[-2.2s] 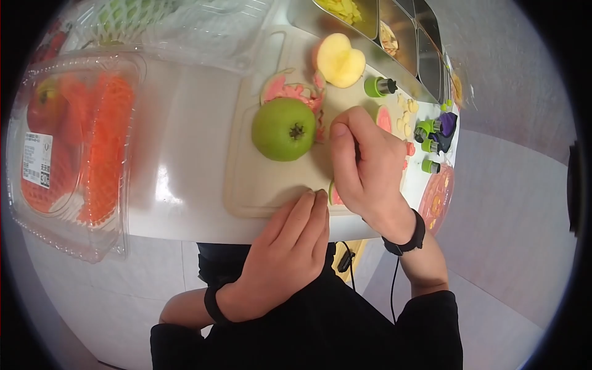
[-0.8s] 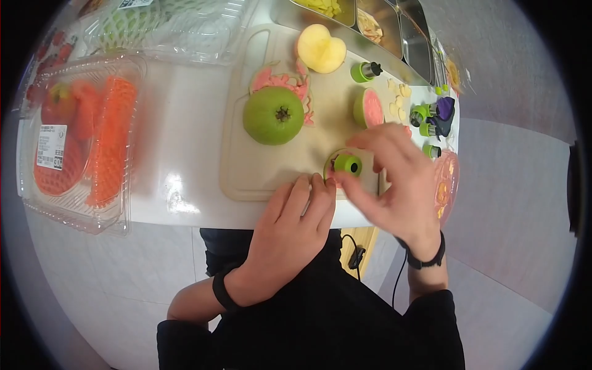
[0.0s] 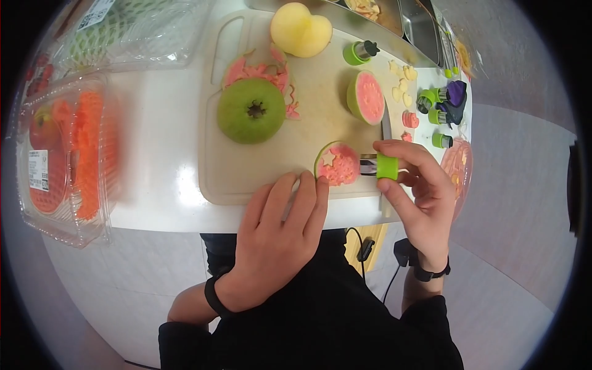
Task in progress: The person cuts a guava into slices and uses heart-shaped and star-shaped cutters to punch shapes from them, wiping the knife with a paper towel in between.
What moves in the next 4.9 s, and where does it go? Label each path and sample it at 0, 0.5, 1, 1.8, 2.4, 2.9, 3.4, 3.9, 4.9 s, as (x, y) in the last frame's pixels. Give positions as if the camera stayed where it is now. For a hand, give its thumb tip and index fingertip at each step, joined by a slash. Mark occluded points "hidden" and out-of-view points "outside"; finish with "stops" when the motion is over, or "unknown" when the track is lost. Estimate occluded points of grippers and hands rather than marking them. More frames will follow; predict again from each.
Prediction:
green-handled star cutter: (379, 166) (411, 159) (419, 178) (422, 182) (421, 183) (420, 183) (420, 183) (419, 185) (492, 196)
round pink guava slice: (338, 164) (354, 157) stops
small pink guava star: hidden (401, 160) (407, 181) (412, 182) (407, 183) (408, 187) (411, 188) (408, 190) hidden
left hand: (304, 214)/(318, 183) (342, 237)/(364, 204) (406, 197)/(414, 171) (402, 198)/(417, 177) (397, 191)/(414, 168) (394, 190)/(412, 171) (401, 190)/(417, 174) (398, 195)/(410, 180) (370, 202)/(387, 183)
right hand: (383, 180)/(385, 146) (422, 168)/(411, 137) (429, 183)/(418, 153) (432, 187)/(420, 160) (428, 190)/(420, 159) (426, 190)/(418, 159) (427, 191)/(418, 161) (427, 192)/(417, 161) (466, 181)/(487, 169)

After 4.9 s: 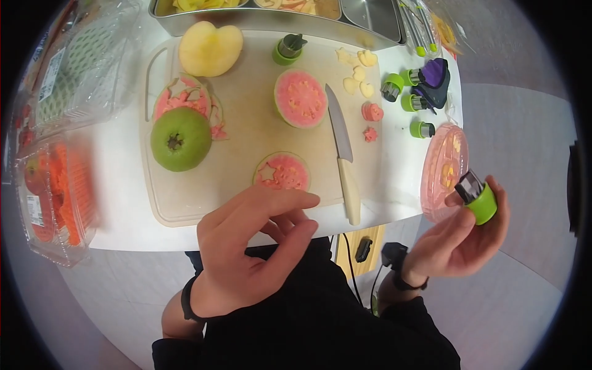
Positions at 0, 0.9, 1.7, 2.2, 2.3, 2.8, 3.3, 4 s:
green-handled star cutter: (476, 197) (371, 161) (404, 170) (324, 177) (314, 181) (293, 175) (293, 175) hidden
round pink guava slice: (282, 174) (282, 174) (282, 174) (271, 172) (268, 172) (257, 171) (252, 170) (233, 182)
small pink guava star: hidden (346, 138) (372, 147) stops
left hand: (299, 220)/(311, 198) (295, 223)/(308, 214) (277, 235)/(288, 220) (276, 222)/(280, 204) (276, 221)/(278, 203) (271, 220)/(273, 208) (267, 223)/(270, 210) (258, 218)/(258, 205)
right hand: (439, 180)/(468, 161) (348, 149)/(359, 141) (385, 155)/(390, 145) (318, 193)/(322, 156) (307, 191)/(315, 159) (290, 187)/(294, 157) (299, 192)/(303, 155) (223, 132)/(230, 133)

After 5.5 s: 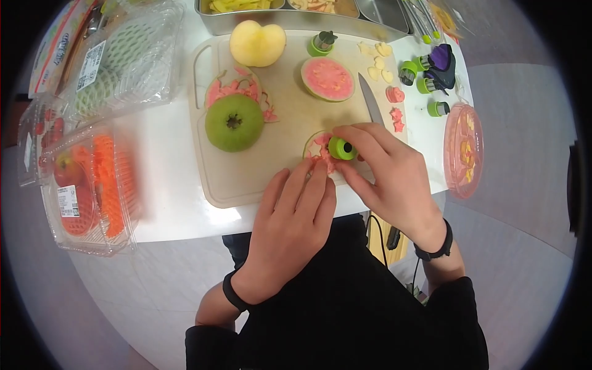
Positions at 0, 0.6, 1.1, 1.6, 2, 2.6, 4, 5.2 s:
green-handled star cutter: (340, 148) (376, 138) (368, 158) (376, 154) (358, 162) (347, 162) (338, 156) (338, 156)
round pink guava slice: (322, 151) (328, 150) (330, 150) (330, 150) (326, 150) (322, 150) (307, 146) (314, 148)
left hand: (317, 199)/(323, 179) (317, 200)/(326, 175) (314, 181)/(322, 146) (310, 186)/(320, 151) (304, 196)/(315, 166) (304, 197)/(311, 166) (296, 194)/(297, 173) (296, 197)/(301, 170)
right hand: (343, 164)/(344, 137) (379, 154)/(374, 118) (348, 154)/(354, 138) (373, 169)/(368, 140) (356, 172)/(359, 148) (348, 171)/(347, 147) (336, 94)/(349, 113) (387, 107)/(374, 132)

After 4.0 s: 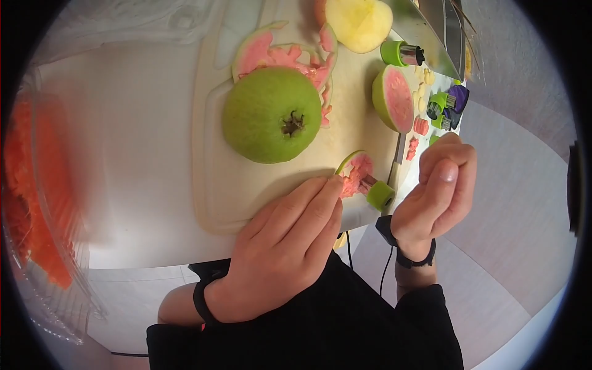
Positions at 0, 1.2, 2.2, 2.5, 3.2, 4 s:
green-handled star cutter: (376, 191) (376, 191) (418, 195) (398, 197) (402, 190) (430, 196)
round pink guava slice: (354, 173) (357, 175) (360, 172) (370, 178) (376, 189) (398, 200)
left hand: (317, 220)/(331, 201) (314, 222)/(336, 198) (333, 213)/(351, 191) (343, 202)/(375, 168) (365, 193)/(390, 165) (411, 202)/(405, 182)
right hand: (451, 163)/(430, 169) (480, 202)/(438, 195) (412, 206)/(414, 183) (382, 193)/(391, 171) (383, 187)/(393, 173) (415, 195)/(413, 186)

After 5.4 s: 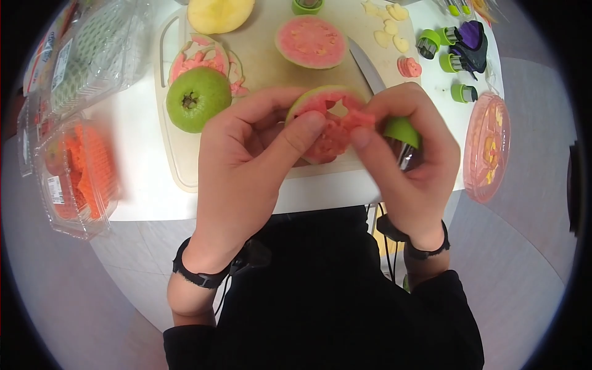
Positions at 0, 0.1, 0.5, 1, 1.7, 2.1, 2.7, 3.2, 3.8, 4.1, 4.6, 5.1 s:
green-handled star cutter: (402, 141) (430, 127) (440, 129) (423, 144) (412, 137) (411, 136) (416, 134) (404, 158) (454, 130) (447, 130) (460, 144) (398, 134)
round pink guava slice: (324, 124) (322, 121) (317, 112) (337, 131) (326, 135) (328, 141) (323, 125) (325, 123) (316, 110) (313, 108) (309, 114) (329, 133)
small pink guava star: (359, 120) (396, 101) (406, 127) stops
small pink guava star: hidden hidden hidden hidden hidden hidden hidden (352, 132) (430, 111) (417, 118) stops
left hand: (314, 111)/(324, 94) (306, 109)/(318, 95) (318, 126)/(310, 91) (352, 148)/(333, 110) (355, 149)/(330, 109) (360, 163)/(323, 101) (341, 148)/(321, 92) (340, 146)/(322, 89) (252, 94)/(304, 75) (255, 99)/(299, 78) (312, 148)/(290, 75) (325, 167)/(306, 99)
right hand: (364, 126)/(370, 113) (392, 112)/(396, 105) (418, 121)/(420, 121) (385, 137)/(385, 113) (374, 139)/(371, 122) (375, 139)/(379, 125) (374, 124)/(374, 107) (361, 135)/(367, 124) (428, 116)/(435, 110) (422, 119)/(424, 113) (427, 126)/(431, 113) (360, 126)/(352, 95)

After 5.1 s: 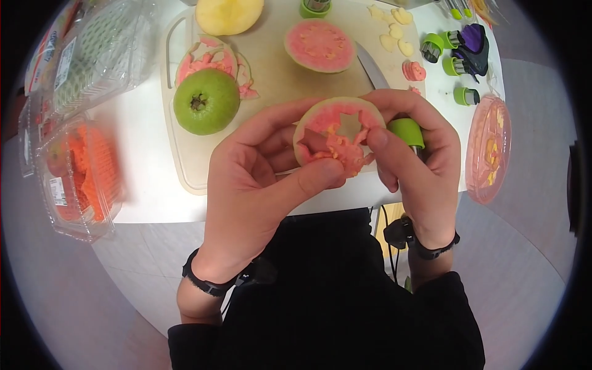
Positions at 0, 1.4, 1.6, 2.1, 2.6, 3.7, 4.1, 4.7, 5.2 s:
green-handled star cutter: (406, 138) (373, 86) (373, 88) (317, 66) (293, 50) (242, 92) (242, 78) (318, 141) (382, 152)
round pink guava slice: (339, 136) (302, 71) (298, 75) (240, 74) (189, 69) (204, 63) (200, 65) (206, 74) (206, 74)
green guava end piece: (206, 102) (209, 101) (203, 108) (177, 124) (168, 162) (196, 157) (197, 153) (207, 144) (210, 129)
left hand: (336, 169)/(316, 102) (218, 123)/(184, 64) (213, 126)/(175, 82) (195, 136)/(144, 108) (187, 169)/(133, 139) (218, 170)/(176, 114) (218, 168)/(182, 107) (226, 165)/(192, 103) (227, 161)/(210, 102)
right hand: (370, 130)/(361, 99) (333, 78)/(321, 61) (322, 82)/(312, 65) (254, 73)/(253, 56) (236, 56)/(236, 32) (223, 87)/(225, 64) (212, 80)/(209, 43) (265, 149)/(264, 112) (341, 162)/(337, 119)

